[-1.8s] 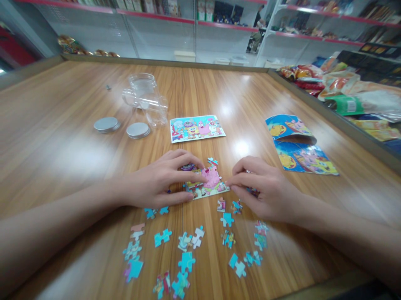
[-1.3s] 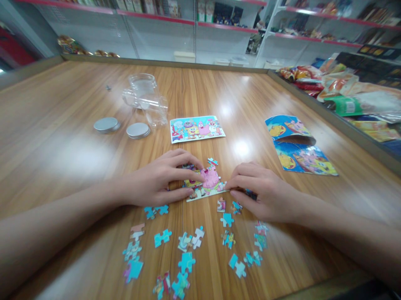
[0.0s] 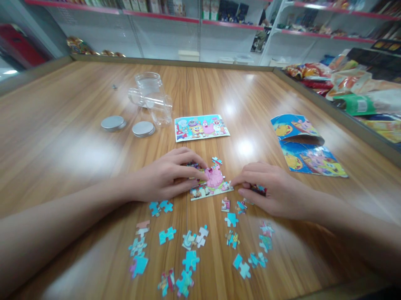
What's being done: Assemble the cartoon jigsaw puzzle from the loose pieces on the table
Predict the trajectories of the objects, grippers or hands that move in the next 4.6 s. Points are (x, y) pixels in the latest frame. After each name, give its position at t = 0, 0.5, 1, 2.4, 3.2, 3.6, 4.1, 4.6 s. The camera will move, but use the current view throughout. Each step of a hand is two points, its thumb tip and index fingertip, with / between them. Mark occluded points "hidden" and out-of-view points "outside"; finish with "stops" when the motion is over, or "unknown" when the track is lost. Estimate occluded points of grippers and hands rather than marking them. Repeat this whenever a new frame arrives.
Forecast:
pink and white patterned puzzle piece: (226, 204) (226, 204) (226, 204) (241, 188) stops
right hand: (242, 190)/(235, 189) (240, 188)/(234, 187) (241, 186)/(237, 188) (250, 190)/(244, 193) (242, 191)/(237, 190) (238, 191)/(238, 189) (238, 191)/(235, 189) (239, 193)/(234, 190)

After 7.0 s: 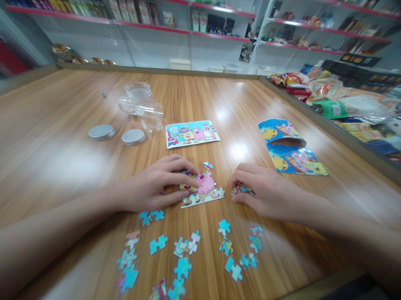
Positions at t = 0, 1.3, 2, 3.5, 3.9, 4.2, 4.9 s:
pink and white patterned puzzle piece: (234, 192) (232, 194) (233, 197) (231, 217) stops
right hand: (235, 195)/(236, 191) (235, 198)/(233, 197) (238, 198)/(237, 200) (236, 204)/(235, 206) (237, 204)/(236, 206) (235, 203)/(233, 204) (230, 233)/(220, 219)

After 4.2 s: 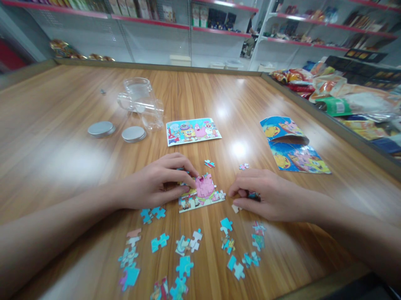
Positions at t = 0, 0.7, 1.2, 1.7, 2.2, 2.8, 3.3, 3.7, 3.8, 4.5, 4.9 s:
plain turquoise puzzle piece: (226, 225) (224, 226) (223, 224) (225, 222) (223, 220) (221, 207) stops
teal and yellow patterned puzzle piece: (228, 245) (228, 245) (228, 245) (228, 245) (228, 245) (226, 242) (229, 245) (214, 239) (215, 242) (221, 238) (224, 235)
left hand: (187, 190)/(197, 190) (186, 190)/(197, 190) (187, 191)/(197, 190) (187, 190)/(197, 190) (187, 190)/(200, 184) (184, 189)/(200, 174) (185, 188)/(201, 178) (186, 188)/(200, 179) (186, 188)/(200, 180) (186, 187)/(199, 183) (187, 188)/(198, 184)
right hand: (237, 201)/(234, 202) (232, 232)/(221, 218) (232, 224)/(229, 222) (232, 225)/(233, 221) (234, 227)/(231, 222) (235, 244)/(234, 240) (238, 243)/(236, 241) (226, 261)/(219, 234) (222, 255)/(223, 236) (225, 243)/(225, 238) (227, 240)/(231, 234)

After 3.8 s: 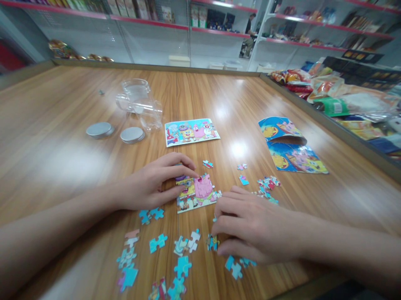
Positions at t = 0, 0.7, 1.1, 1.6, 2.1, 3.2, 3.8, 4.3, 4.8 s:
teal and yellow patterned puzzle piece: (213, 242) (219, 239) (222, 236) (223, 234) (221, 233) (230, 233) (225, 238) (225, 237) (230, 234)
right hand: (220, 255)/(221, 237) (223, 243)/(223, 238) (225, 240)/(229, 234) (224, 240)/(232, 233) (224, 237)/(231, 229) (243, 243)/(238, 233) (244, 249)/(242, 243) (243, 245)/(236, 238) (241, 244)/(237, 235)

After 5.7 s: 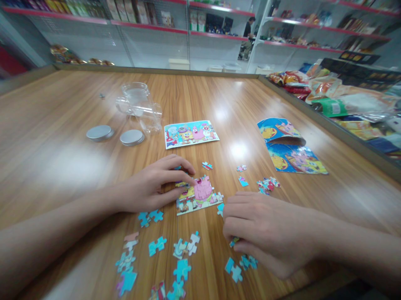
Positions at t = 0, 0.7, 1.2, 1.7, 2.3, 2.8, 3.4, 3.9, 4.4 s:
teal and yellow patterned puzzle piece: (234, 242) (230, 236) (227, 232) (225, 233) (224, 227) (223, 227) (221, 226) stops
right hand: (242, 250)/(241, 245) (237, 230)/(230, 234) (232, 230)/(232, 234) (229, 233)/(239, 235) (229, 223)/(237, 228) (227, 223)/(237, 227) (228, 228)/(232, 226) (229, 229)/(226, 225) (228, 230)/(227, 226)

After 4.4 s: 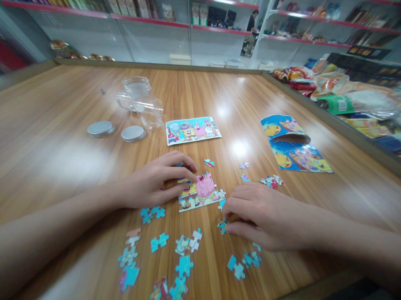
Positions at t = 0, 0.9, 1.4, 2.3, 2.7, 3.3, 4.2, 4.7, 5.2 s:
teal and yellow patterned puzzle piece: (222, 226) (223, 222) (225, 224) (225, 230) (226, 228) (227, 230) (229, 237) (228, 233) (230, 241)
right hand: (231, 227)/(229, 224) (231, 217)/(231, 220) (234, 221)/(232, 223) (231, 230)/(233, 229) (230, 230)/(233, 229) (231, 232)/(233, 231) (234, 239)/(238, 240) (229, 236)/(237, 234) (233, 250)/(231, 247)

